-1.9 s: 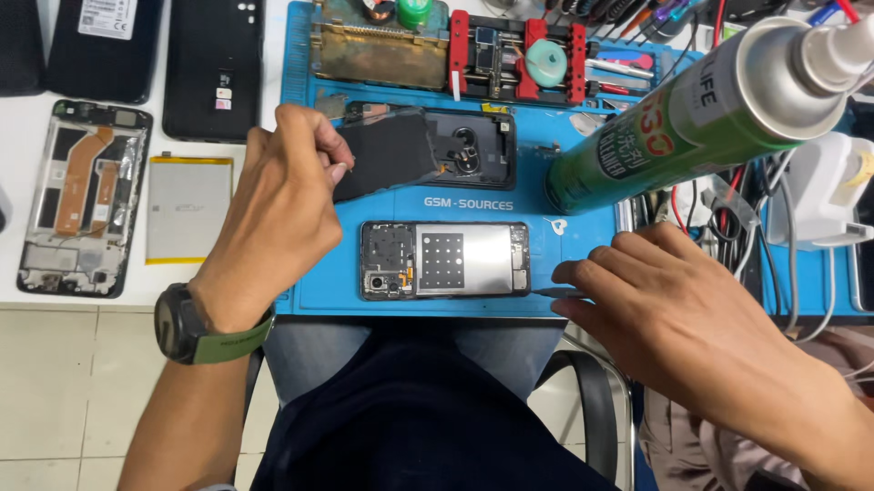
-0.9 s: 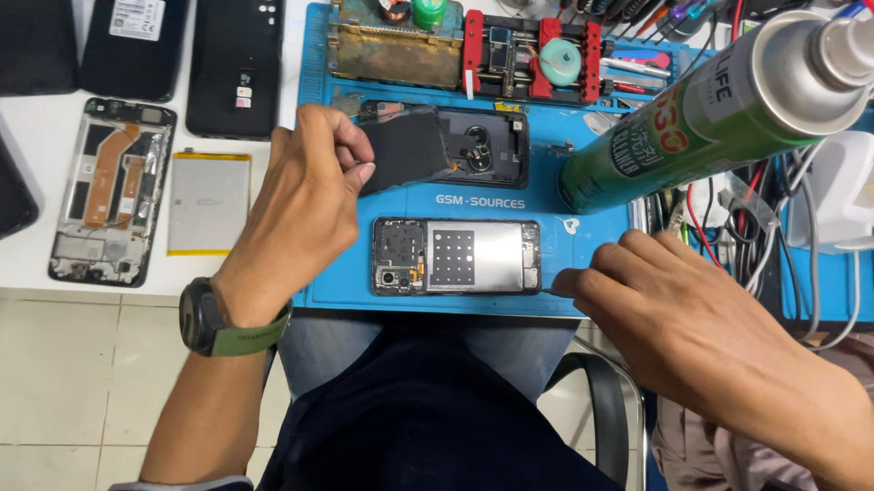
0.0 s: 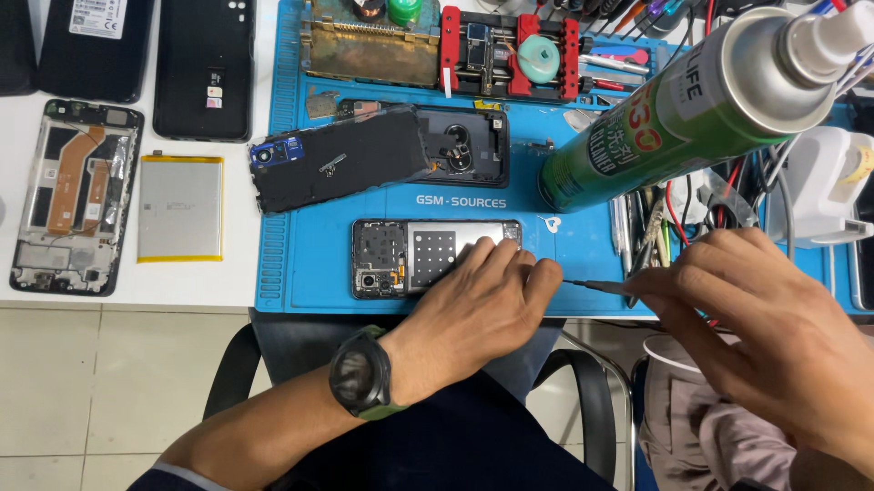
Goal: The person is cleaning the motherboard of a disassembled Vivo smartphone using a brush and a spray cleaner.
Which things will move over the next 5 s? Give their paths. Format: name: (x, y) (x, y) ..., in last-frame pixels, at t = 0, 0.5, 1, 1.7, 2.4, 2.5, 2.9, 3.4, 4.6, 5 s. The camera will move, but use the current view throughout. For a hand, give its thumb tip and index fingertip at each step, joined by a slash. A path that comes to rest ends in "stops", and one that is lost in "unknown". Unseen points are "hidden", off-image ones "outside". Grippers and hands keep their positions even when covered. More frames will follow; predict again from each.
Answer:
silver precision screwdriver with red cap: (617, 288) (565, 268) (561, 252) (541, 251) (535, 252) (557, 248) (595, 259) (560, 256) (539, 251) (524, 252)
left hand: (490, 277)/(537, 280) (323, 157)/(308, 147) (292, 156)/(279, 146) (297, 165)/(296, 158) (488, 239)/(514, 249) (508, 243)/(533, 236) (501, 233)/(557, 220) (370, 174)/(432, 167) (275, 167)/(279, 160) (298, 170)/(306, 170)
right hand: (650, 300)/(625, 290) (585, 284)/(574, 269) (578, 268)/(567, 255) (541, 269)/(565, 253) (553, 263)/(579, 258) (563, 272)/(554, 238) (618, 275)/(605, 256) (576, 267)/(569, 258) (561, 252)/(550, 241) (531, 261)/(531, 244)

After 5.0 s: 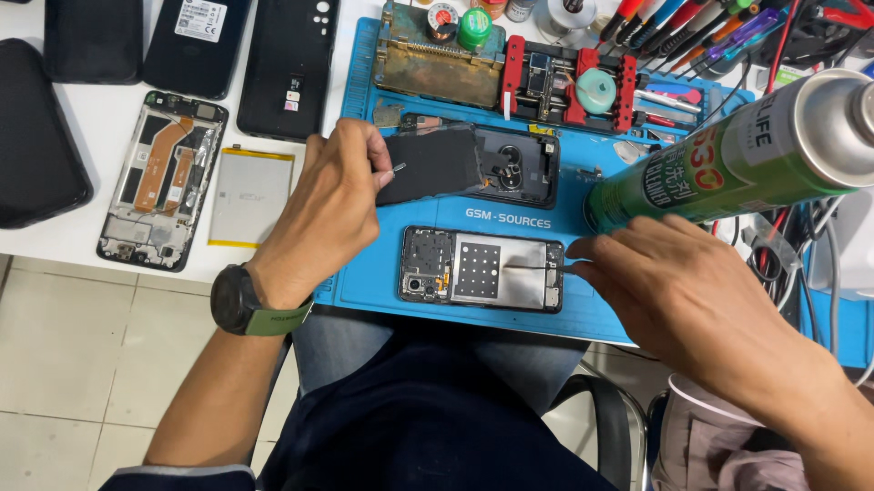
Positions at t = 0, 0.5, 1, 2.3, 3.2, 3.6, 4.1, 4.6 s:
silver precision screwdriver with red cap: (574, 269) (590, 265) (594, 273) (597, 251) (607, 249) (605, 256) (628, 260) (597, 251)
left hand: (365, 171)/(376, 172) (478, 230)/(499, 229) (550, 258)/(584, 246) (340, 158)/(350, 159) (501, 225)/(567, 216) (568, 230)/(609, 213) (539, 217)/(604, 204) (365, 165)/(388, 161)
right hand: (580, 278)/(581, 262) (596, 272)/(589, 256) (624, 286)/(613, 284) (619, 244)/(623, 227) (598, 261)/(612, 238) (632, 275)/(628, 277) (648, 276)/(633, 262) (618, 260)/(605, 251)

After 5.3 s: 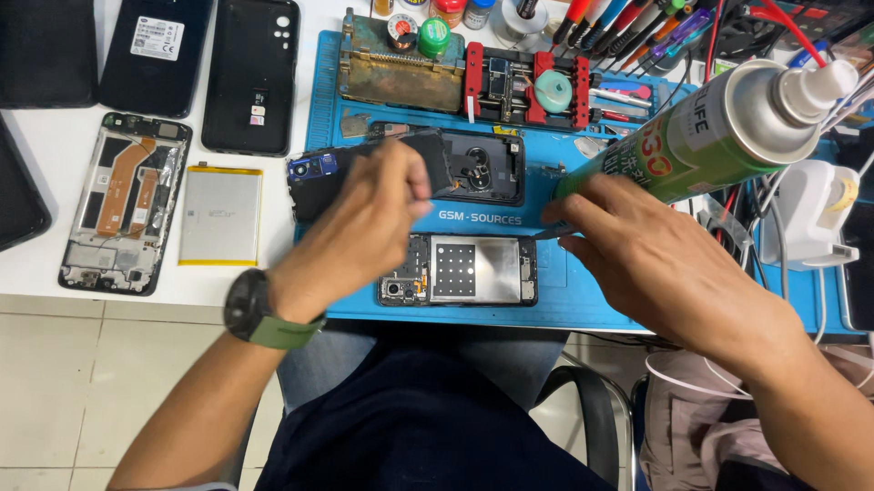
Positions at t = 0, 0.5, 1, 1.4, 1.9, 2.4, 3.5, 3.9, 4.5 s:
blue smartphone with exposed back: (456, 270) (456, 270) (456, 270) (456, 270) (456, 270) (456, 270) (379, 238) (430, 278) (458, 291)
silver precision screwdriver with red cap: (556, 233) (556, 239) (599, 252) (609, 271) (580, 278) (578, 275) (572, 255) (570, 258) (578, 255)
left hand: (408, 206)/(415, 196) (495, 230)/(553, 192) (504, 219)/(563, 195) (476, 192)/(537, 183) (295, 189)/(360, 164) (328, 190)/(365, 181) (357, 267)/(321, 187) (362, 200)/(427, 179) (385, 203)/(438, 201)
right hand: (566, 245)/(552, 220) (557, 260)/(558, 224) (635, 256)/(624, 253) (656, 281)/(649, 286) (625, 284)/(617, 283) (625, 278)/(618, 278) (609, 279)/(607, 269) (594, 279)/(595, 270) (486, 342)/(491, 293)

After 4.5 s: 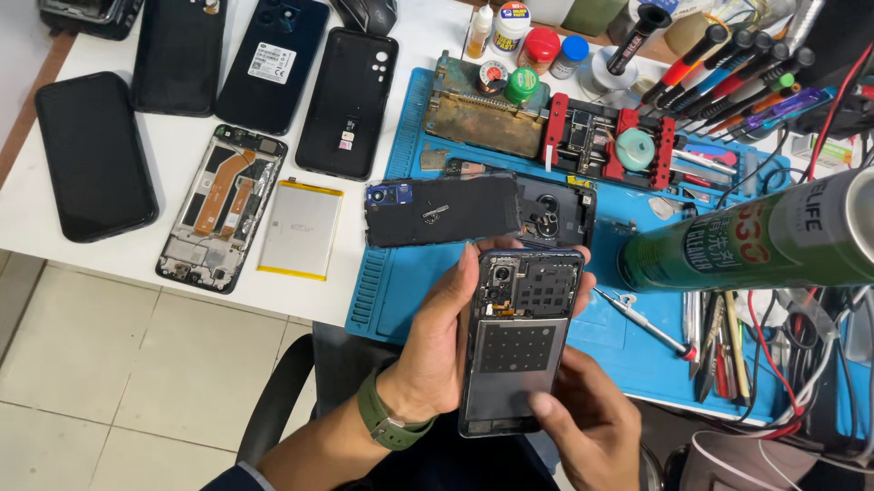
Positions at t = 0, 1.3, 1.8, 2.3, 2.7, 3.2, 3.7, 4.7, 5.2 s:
blue smartphone with exposed back: (518, 341) (532, 335) (532, 338) (534, 330) (532, 339) (529, 341) (530, 375) (464, 267) (470, 256)
left hand: (468, 251)/(519, 256) (538, 368)/(498, 273) (536, 381)/(502, 300) (534, 384)/(511, 334) (538, 386)/(506, 302) (539, 383)/(501, 275) (542, 404)/(519, 271) (538, 293)/(476, 185) (512, 253)/(478, 214)
right hand: (536, 395)/(545, 344) (711, 470)/(645, 400) outside outside outside/(633, 467) (574, 395)/(578, 378) (627, 356)/(623, 344) (535, 388)/(508, 345) (541, 383)/(526, 324)

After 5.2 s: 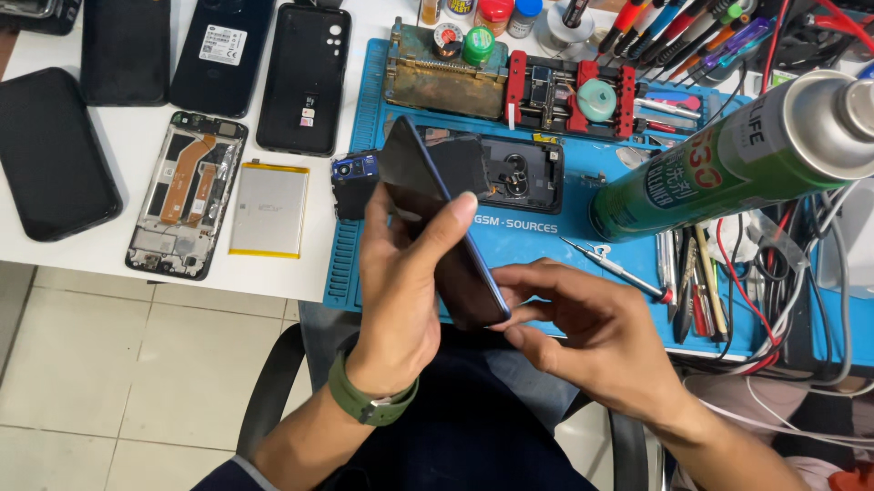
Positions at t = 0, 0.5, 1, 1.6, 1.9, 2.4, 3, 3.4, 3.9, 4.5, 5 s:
blue smartphone with exposed back: (442, 225) (452, 224) (448, 222) (436, 229) (427, 239) (431, 239) (425, 242) (429, 243) (464, 251) (551, 266) (469, 240)
left hand: (467, 205)/(435, 172) (461, 189)/(438, 177) (472, 200)/(426, 175) (478, 220)/(387, 161) (486, 243)/(343, 172) (478, 230)/(372, 165) (474, 236)/(352, 173) (493, 260)/(351, 182) (522, 291)/(403, 165) (554, 321)/(511, 178) (512, 242)/(400, 185)
right hand: (512, 332)/(493, 277) (511, 313)/(506, 263) (517, 319)/(514, 277) (516, 320)/(521, 294) (498, 336)/(507, 309) (499, 339)/(511, 308) (493, 336)/(500, 307) (492, 346)/(504, 324) (486, 369)/(500, 347) (493, 384)/(518, 362) (525, 351)/(535, 314)

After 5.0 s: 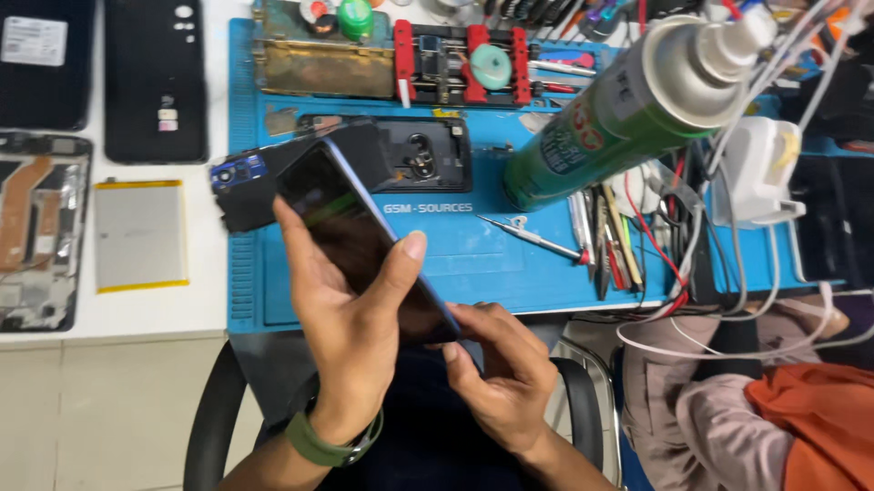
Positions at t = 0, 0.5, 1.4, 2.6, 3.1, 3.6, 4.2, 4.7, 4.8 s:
blue smartphone with exposed back: (366, 243) (356, 234) (324, 243) (371, 241) (487, 255) (535, 320) (341, 219) (403, 283) (412, 288)
left hand: (408, 240)/(281, 192) (395, 225)/(307, 171) (364, 229)/(283, 187) (418, 283)/(253, 161) (471, 335)/(408, 168) (525, 384)/(487, 224) (365, 192)/(340, 157) (396, 291)/(327, 186) (395, 352)/(345, 229)
right hand: (445, 349)/(449, 308) (434, 336)/(437, 299) (413, 339)/(424, 306) (426, 367)/(438, 333) (436, 389)/(457, 379) (509, 323)/(497, 346) (461, 354)/(467, 310) (455, 342)/(463, 252) (464, 338)/(450, 286)

